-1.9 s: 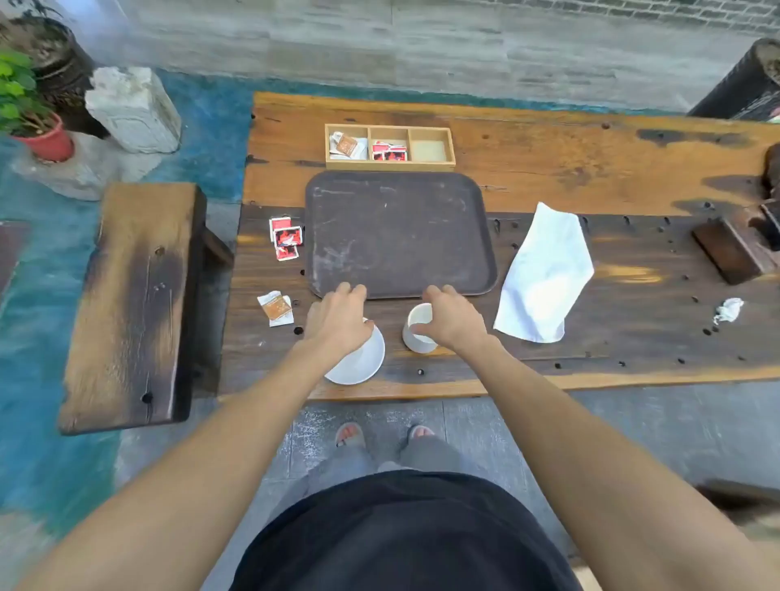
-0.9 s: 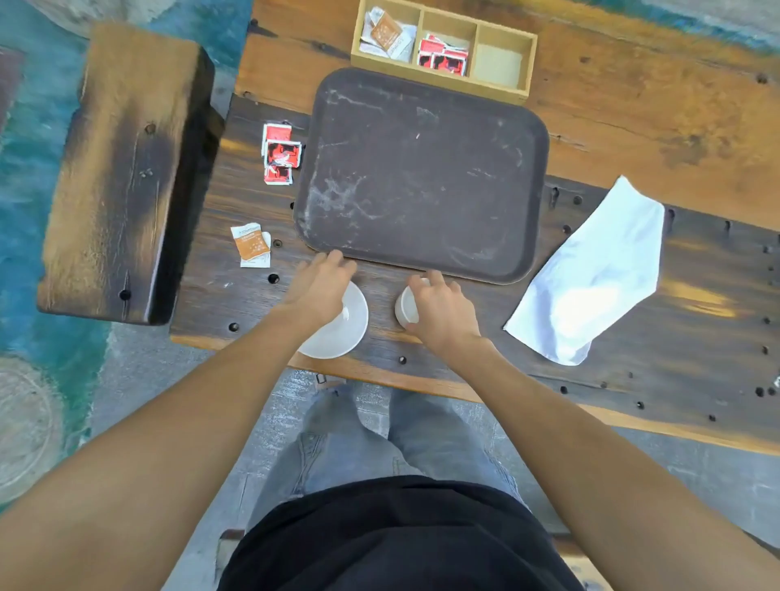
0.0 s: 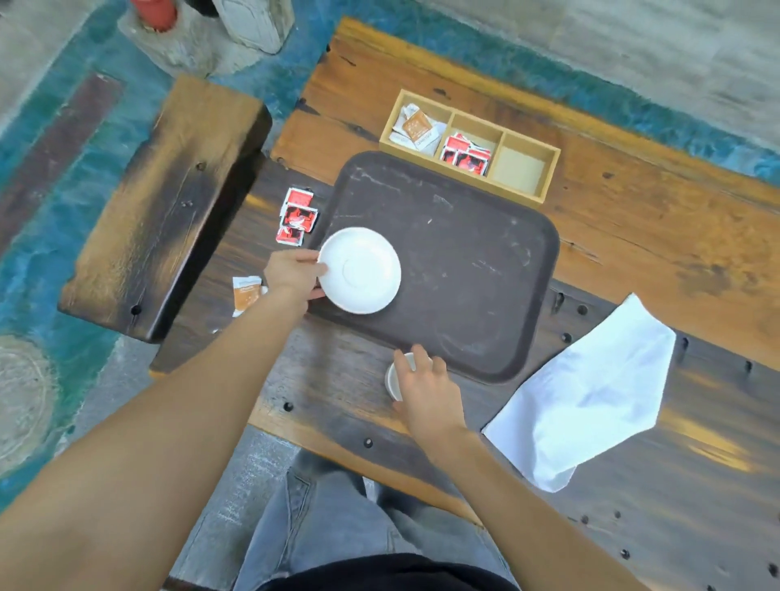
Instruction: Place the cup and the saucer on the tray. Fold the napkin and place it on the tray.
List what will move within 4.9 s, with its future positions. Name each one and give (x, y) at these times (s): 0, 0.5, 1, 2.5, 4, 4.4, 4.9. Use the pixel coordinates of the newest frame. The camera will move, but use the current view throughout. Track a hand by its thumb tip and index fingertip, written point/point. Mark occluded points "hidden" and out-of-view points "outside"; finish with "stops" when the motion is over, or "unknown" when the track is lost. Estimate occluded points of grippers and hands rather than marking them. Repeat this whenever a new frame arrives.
white saucer: (358, 271) (380, 214) (378, 222) stops
white cup: (401, 378) (401, 378) (403, 382) (377, 204) (386, 204) stops
white cloth napkin: (585, 392) (585, 392) (585, 392) (585, 392) (605, 394) (595, 402) (585, 395)
left hand: (325, 272)/(323, 260) (352, 226)/(351, 216) (355, 267)/(348, 239) (342, 317)/(355, 288) (521, 408)/(530, 396) (543, 414)/(546, 407) (541, 393)/(586, 360)
right hand: (408, 402)/(403, 353) (410, 398)/(399, 349) (400, 397)/(397, 349) (361, 219)/(376, 178) (565, 403)/(563, 414) (574, 401)/(556, 406) (586, 396)/(581, 411)

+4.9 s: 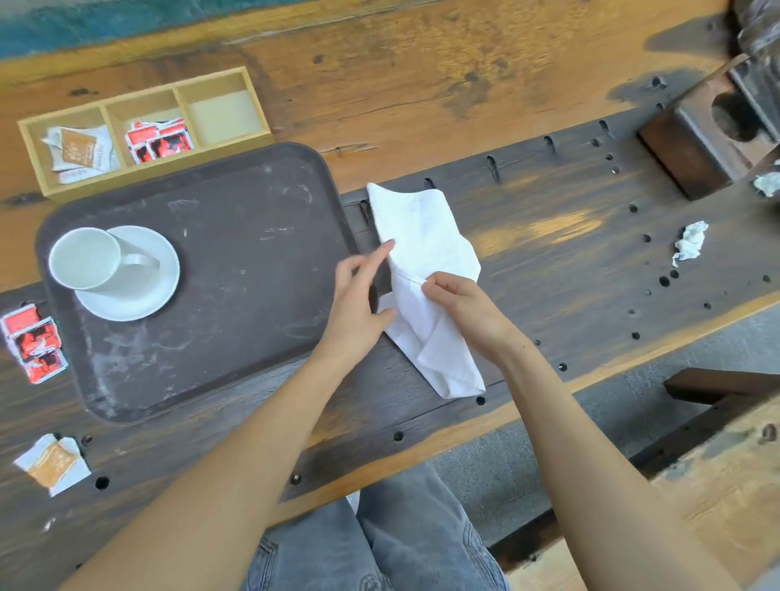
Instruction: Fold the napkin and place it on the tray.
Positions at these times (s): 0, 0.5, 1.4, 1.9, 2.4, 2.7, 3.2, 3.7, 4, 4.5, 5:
white cloth napkin: (429, 280) (371, 272) (101, 14) (196, 143) (314, 273) (324, 271) (327, 248) (326, 234) stops
left hand: (389, 312)/(398, 253) (280, 241)/(269, 244) outside (80, 268)/(91, 260) (192, 312)/(201, 314) (185, 291)/(189, 289) (175, 260)/(189, 273) (176, 245)/(185, 258) (200, 253)/(205, 237) (182, 261)/(199, 254) (267, 228)/(268, 218)
right hand: (423, 283)/(426, 301) (442, 258)/(425, 252) outside (499, 127)/(483, 133) (508, 248)/(502, 255) (477, 213)/(479, 226) (449, 176)/(447, 187) (436, 172)/(437, 184) (429, 185)/(429, 177) (429, 184)/(430, 182) (434, 191)/(440, 202)

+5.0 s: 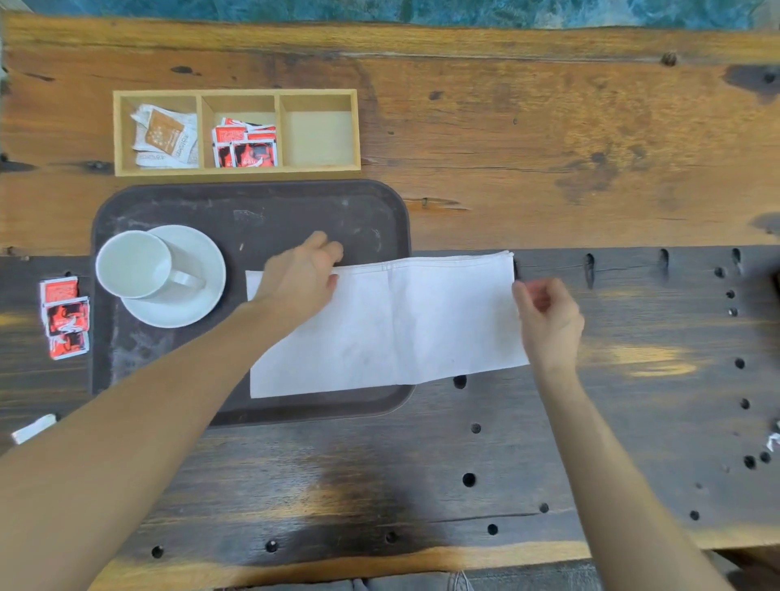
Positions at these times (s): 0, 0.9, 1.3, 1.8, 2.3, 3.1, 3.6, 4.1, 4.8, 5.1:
white cloth napkin: (392, 324) (406, 325) (404, 319) (399, 329) (329, 329) (321, 340) (323, 324) (322, 320) (388, 323) (392, 319)
left hand: (325, 271)/(329, 259) (394, 274)/(394, 265) (387, 299)/(394, 292) (409, 276)/(405, 293) (304, 267)/(304, 250) (250, 310)/(278, 280) (243, 345)/(250, 326) (262, 385)/(263, 387) (333, 346)/(327, 356) (334, 313)/(331, 312)
right hand: (519, 287)/(520, 300) (491, 370)/(486, 374) (521, 334)/(537, 331) (492, 318)/(496, 299) (329, 389)/(319, 373) (335, 400)/(353, 377) (376, 321)/(386, 300) (361, 261)/(366, 257) (450, 312)/(446, 309) (431, 304)/(420, 301)

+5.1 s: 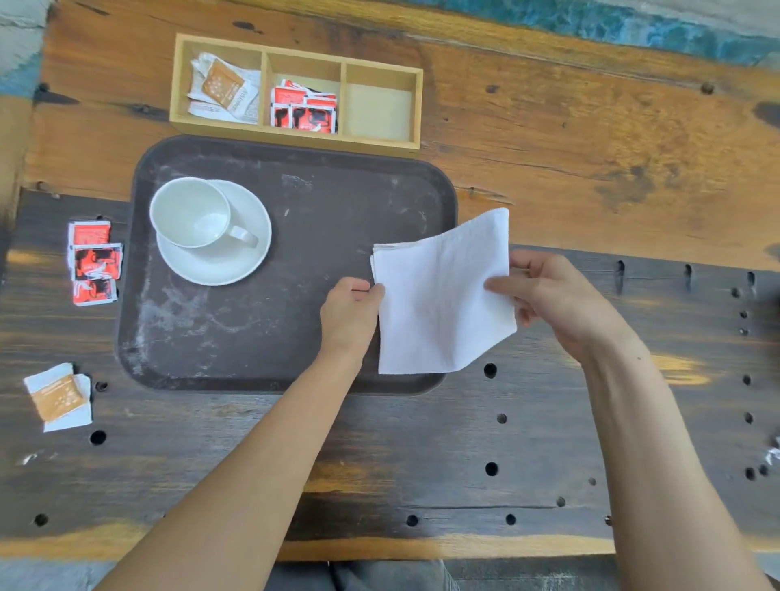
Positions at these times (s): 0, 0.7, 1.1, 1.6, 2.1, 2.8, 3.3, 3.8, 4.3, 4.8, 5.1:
white cloth napkin: (442, 299) (481, 290) (391, 291) (387, 302) (331, 325) (345, 306) (363, 289) (373, 292) (380, 284) (374, 274) (373, 275)
left hand: (379, 288)/(373, 288) (425, 307)/(436, 291) (327, 298)/(305, 249) (317, 305)/(302, 255) (288, 304)/(289, 294) (271, 297)/(283, 278) (294, 302)/(282, 248) (299, 301)/(294, 274) (297, 303)/(296, 299) (347, 334)/(335, 343) (346, 297)/(324, 277)
right hand: (490, 285)/(479, 281) (556, 274)/(530, 257) (463, 287)/(471, 241) (448, 281)/(449, 263) (458, 297)/(450, 273) (406, 304)/(408, 276) (436, 293)/(437, 249) (451, 274)/(450, 249) (449, 251)/(456, 256) (376, 202)/(380, 205) (410, 204)/(415, 201)

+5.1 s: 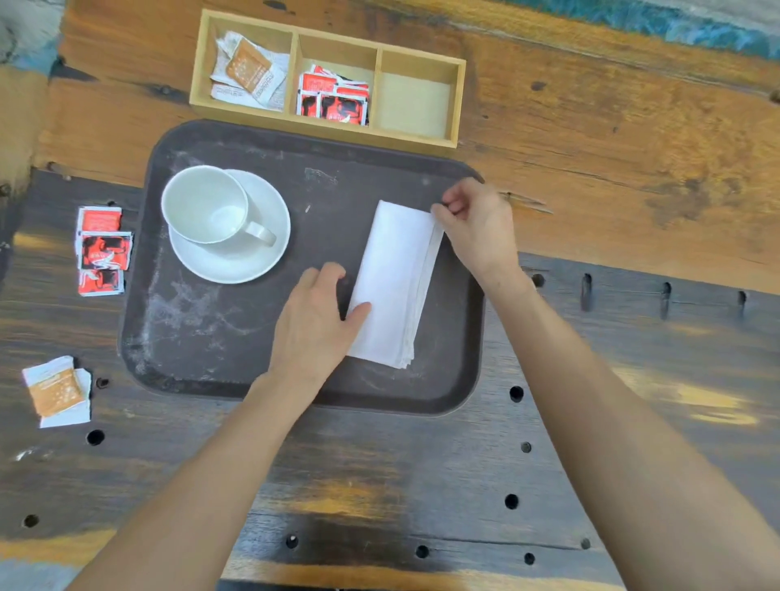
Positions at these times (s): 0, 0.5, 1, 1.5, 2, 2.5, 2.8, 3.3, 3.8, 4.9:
white cloth napkin: (396, 283) (403, 269) (406, 278) (420, 269) (401, 299) (414, 293) (410, 293) (429, 252) (412, 288) (405, 258)
left hand: (366, 306)/(343, 282) (404, 358)/(395, 343) (387, 379)/(400, 359) (399, 369)/(398, 358) (399, 411)/(400, 348) (368, 298)/(373, 275) (389, 291)/(383, 280) (410, 245)/(408, 244) (372, 327)/(386, 310) (375, 249)/(362, 275)
right hand: (442, 208)/(447, 205) (445, 226)/(449, 219) (477, 240)/(468, 230) (391, 263)/(364, 274) (448, 201)/(405, 216) (457, 298)/(449, 303) (433, 300)/(444, 302) (455, 271)/(458, 256) (425, 341)/(426, 317) (428, 230)/(444, 245)

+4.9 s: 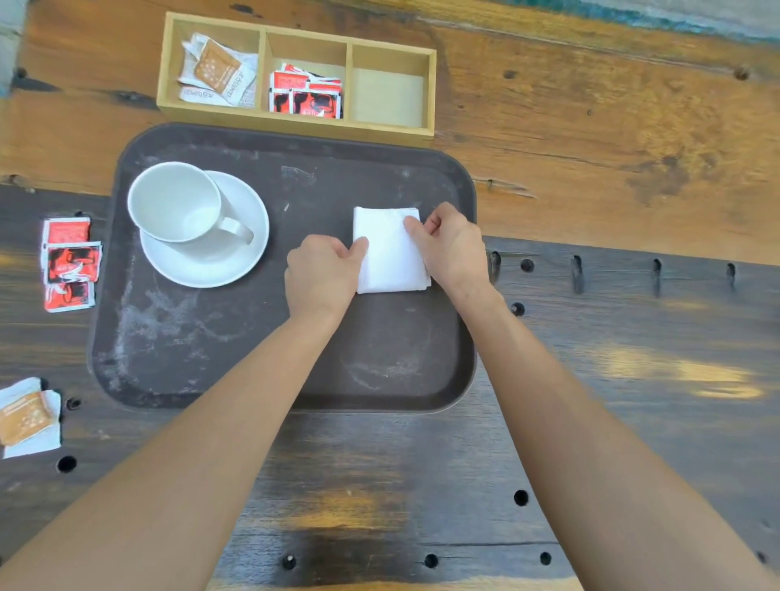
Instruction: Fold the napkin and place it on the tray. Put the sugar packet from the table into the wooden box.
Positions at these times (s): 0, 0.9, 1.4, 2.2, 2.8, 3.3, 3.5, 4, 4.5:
white saucer: (205, 232) (205, 232) (205, 232) (205, 232) (227, 219) stops
white cup: (179, 205) (179, 205) (179, 205) (179, 205) (207, 189) stops
white cloth napkin: (390, 250) (397, 251) (396, 225) (389, 223) (389, 227) (399, 228) (405, 229) stops
left hand: (358, 242)/(347, 270) (372, 291)/(366, 236) (377, 250)/(371, 199) (145, 292)/(138, 293) (222, 269)/(221, 273) (353, 230)/(365, 225) (360, 232)/(367, 242) (378, 230)/(366, 185) (192, 263)/(170, 256)
right hand: (411, 220)/(429, 234) (411, 271)/(433, 224) (406, 258)/(429, 207) (378, 258)/(397, 200) (409, 236)/(410, 201) (456, 236)/(445, 237) (451, 242)/(433, 247) (443, 241)/(446, 215) (268, 225)/(259, 159)

